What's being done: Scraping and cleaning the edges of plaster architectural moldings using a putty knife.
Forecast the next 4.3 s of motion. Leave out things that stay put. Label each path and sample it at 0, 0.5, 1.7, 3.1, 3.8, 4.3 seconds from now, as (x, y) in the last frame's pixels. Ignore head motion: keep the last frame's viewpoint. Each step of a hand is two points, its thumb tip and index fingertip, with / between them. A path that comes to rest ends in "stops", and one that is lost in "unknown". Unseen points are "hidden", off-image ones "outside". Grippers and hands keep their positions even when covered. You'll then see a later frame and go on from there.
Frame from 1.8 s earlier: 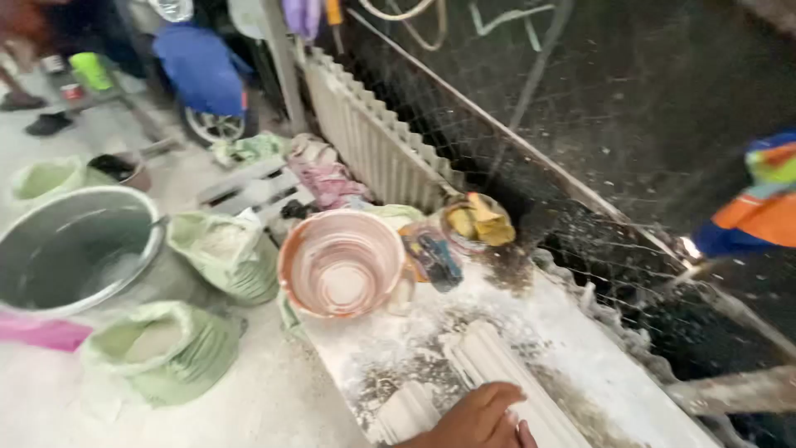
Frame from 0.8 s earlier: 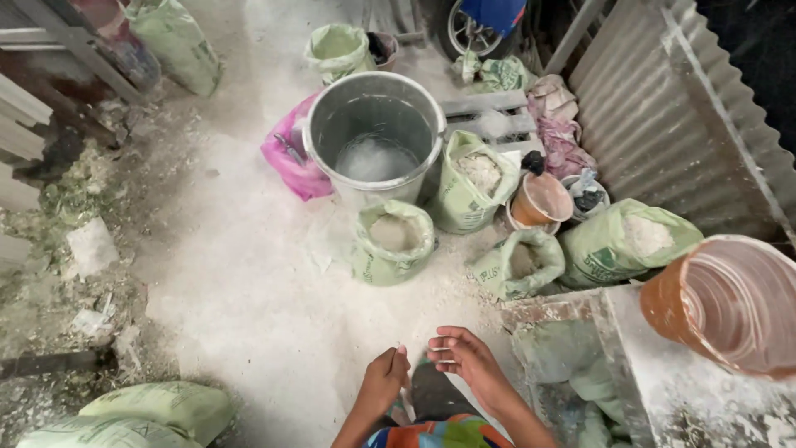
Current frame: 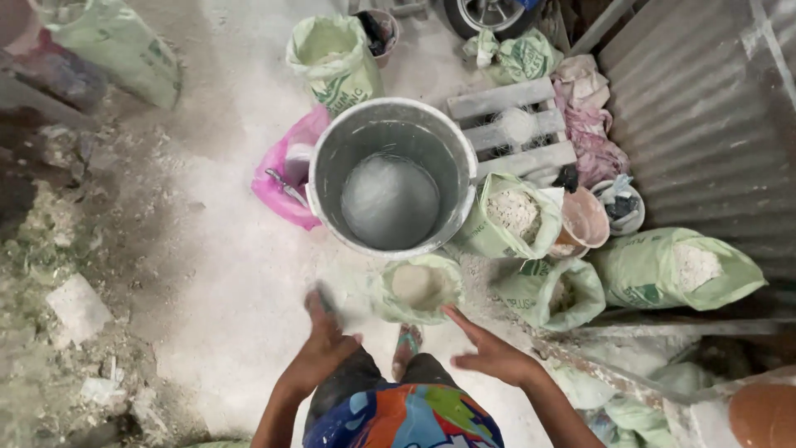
bunch of white fiberglass strands: hidden hidden (416, 192) (390, 222) (407, 216) (401, 203)
left hand: (358, 338)/(313, 293) (373, 251)/(362, 230) (428, 210)/(419, 197) (357, 262)/(359, 253) (375, 228)/(386, 220) (383, 249)/(385, 226)
right hand: (460, 366)/(443, 309) (436, 318)/(443, 304) (458, 309)/(454, 301) (434, 272)/(436, 275) (451, 291)/(444, 285) (441, 270)/(442, 274)

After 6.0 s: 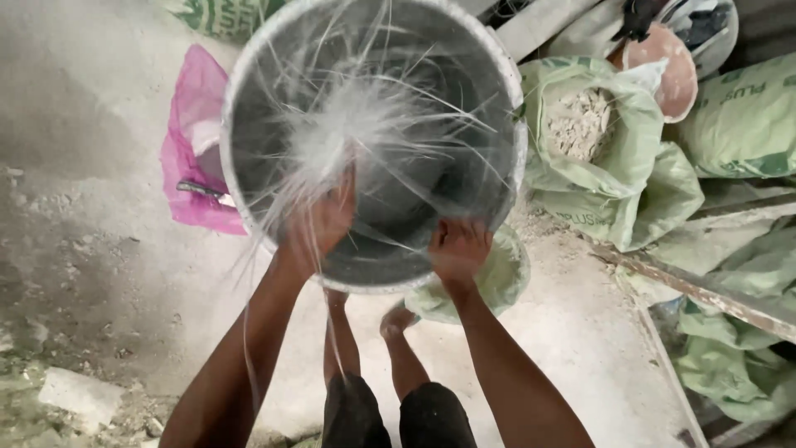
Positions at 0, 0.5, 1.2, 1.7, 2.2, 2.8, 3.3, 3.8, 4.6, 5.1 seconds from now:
bunch of white fiberglass strands: (342, 131) (357, 175) (376, 146) (332, 144) (324, 116) hidden hidden hidden hidden hidden
plaster-coated orange bucket: hidden hidden hidden outside outside outside outside (737, 348) outside outside
small flat plaster-coated scraper card: hidden hidden hidden hidden hidden hidden hidden hidden (737, 341) (719, 342)
left hand: (338, 215)/(341, 208) (346, 230)/(338, 237) (371, 168)/(335, 197) (308, 146)/(330, 123) (311, 144)/(302, 91) (448, 384)/(442, 309) (581, 340)/(562, 325) (720, 351)/(682, 334) (703, 247)/(689, 235) (688, 268)/(676, 261)
right hand: (442, 229)/(441, 229) (442, 234)/(445, 233) (419, 311)/(420, 291) (417, 311)/(417, 292) (456, 339)/(457, 318) (532, 394)/(512, 354) outside outside (789, 408)/(791, 401) (740, 397)/(743, 397)

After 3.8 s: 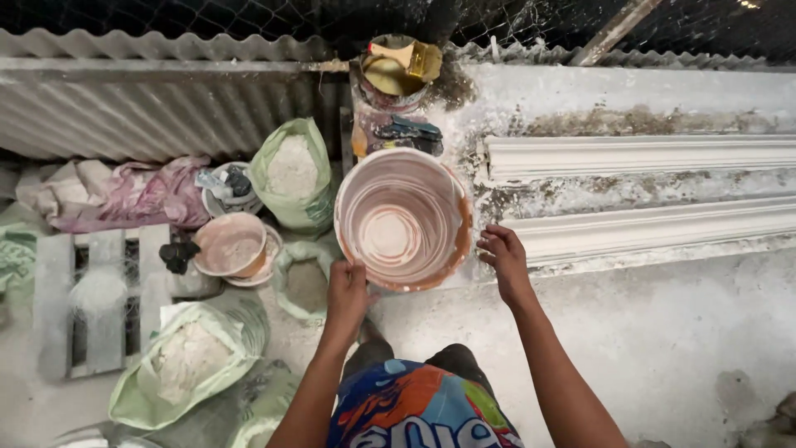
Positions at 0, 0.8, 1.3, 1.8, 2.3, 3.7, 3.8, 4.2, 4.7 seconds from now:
plaster-coated orange bucket: (403, 221) (286, 200) (320, 210) (346, 214) (386, 217) (286, 159) (291, 162) (294, 144) (294, 144)
small flat plaster-coated scraper card: hidden (426, 204) (428, 212) (459, 195) (374, 216) (301, 164) stops
putty knife with purple and yellow handle: (408, 144) (408, 144) (408, 144) (408, 144) (408, 144) (408, 144) (408, 144) (408, 144) (424, 146)
left hand: (361, 261)/(359, 268) (259, 272)/(254, 273) (286, 273)/(282, 275) (306, 276)/(304, 280) (341, 267)/(340, 270) (279, 191)/(282, 194) (288, 195)/(291, 197) (333, 160)/(319, 146) (413, 170)/(410, 167)
right hand: (490, 238)/(488, 229) (449, 207)/(450, 201) (444, 227)/(445, 224) (470, 181)/(472, 180) (386, 209)/(390, 204) (425, 223)/(426, 224) (430, 229)/(432, 218) (446, 231)/(450, 219) (447, 201)/(438, 205)

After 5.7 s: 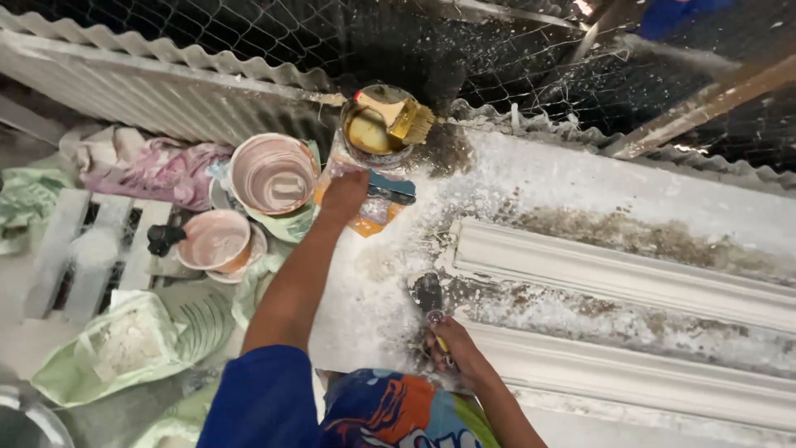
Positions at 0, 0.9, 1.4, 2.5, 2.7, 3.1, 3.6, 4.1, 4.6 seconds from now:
putty knife with purple and yellow handle: (433, 314) (372, 298) (370, 294) (367, 288) (370, 289) (367, 284) (362, 290) (366, 297) (366, 300)
narrow putty knife with dark handle: (379, 190) (345, 311) (351, 310) (354, 301) (352, 287) (354, 287) (372, 295) (327, 298) (344, 317)
left hand: (361, 187)/(361, 174) (356, 338)/(346, 319) (377, 329)/(357, 312) (376, 317)/(361, 304) (376, 306)/(358, 290) (383, 309)/(366, 287) (390, 319)/(378, 297) (344, 320)/(331, 296) (371, 336)/(363, 328)
right hand: (432, 320)/(430, 330) (377, 307)/(380, 312) (375, 308)/(375, 314) (373, 310)/(373, 312) (373, 310)/(372, 311) (376, 309)/(372, 309) (375, 310)/(370, 308) (384, 325)/(376, 301) (376, 336)/(384, 318)

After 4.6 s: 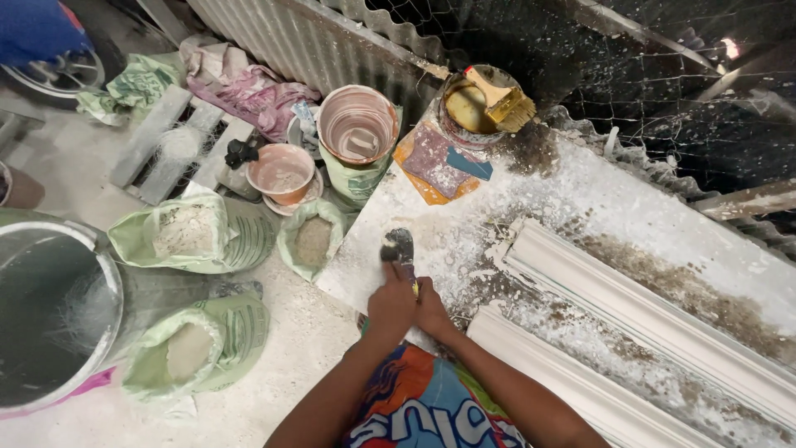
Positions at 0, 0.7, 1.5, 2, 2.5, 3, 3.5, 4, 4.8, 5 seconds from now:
putty knife with purple and yellow handle: (405, 261) (403, 256) (400, 251) (397, 251) (441, 270) (465, 268) (469, 265) (470, 270) (463, 265) (470, 267)
narrow putty knife with dark handle: (389, 260) (387, 258) (395, 256) (410, 261) (370, 269) (304, 298) (380, 227) (400, 252) (415, 221) (407, 252)
left hand: (404, 289)/(398, 281) (411, 286)/(394, 265) (414, 280)/(399, 259) (424, 284)/(406, 262) (374, 299)/(364, 274) (307, 309)/(302, 298) (375, 250)/(375, 234) (390, 285)/(401, 263) (400, 252)/(412, 232) (388, 282)/(401, 261)
right hand: (403, 296)/(415, 284) (405, 308)/(411, 288) (411, 300)/(413, 290) (408, 301)/(408, 298) (443, 298)/(448, 296) (466, 293)/(467, 299) stops

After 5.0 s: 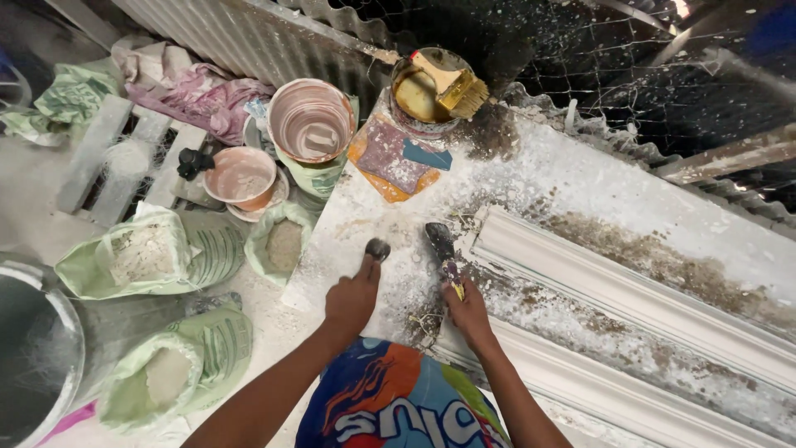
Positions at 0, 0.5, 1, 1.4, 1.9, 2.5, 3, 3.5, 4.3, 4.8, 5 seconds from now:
putty knife with purple and yellow handle: (445, 258) (459, 256) (465, 255) (475, 260) (399, 246) (338, 266) (429, 290) (478, 317) stops
narrow putty knife with dark handle: (376, 255) (408, 238) (442, 207) (415, 138) (369, 147) stops
left hand: (364, 286)/(375, 261) (393, 269)/(405, 246) (428, 226)/(433, 210) (400, 158)/(405, 142) (387, 268)/(387, 233) (345, 272)/(319, 247) (363, 298)/(339, 265) (438, 327)/(432, 296) (451, 314)/(449, 300) stops
right hand: (445, 283)/(446, 290) (457, 280)/(459, 289) (464, 280)/(463, 287) (470, 287)/(470, 293) (416, 263)/(404, 283) (352, 260)/(356, 282) (439, 313)/(431, 285) (494, 340)/(483, 315) (491, 326)/(475, 306) stops

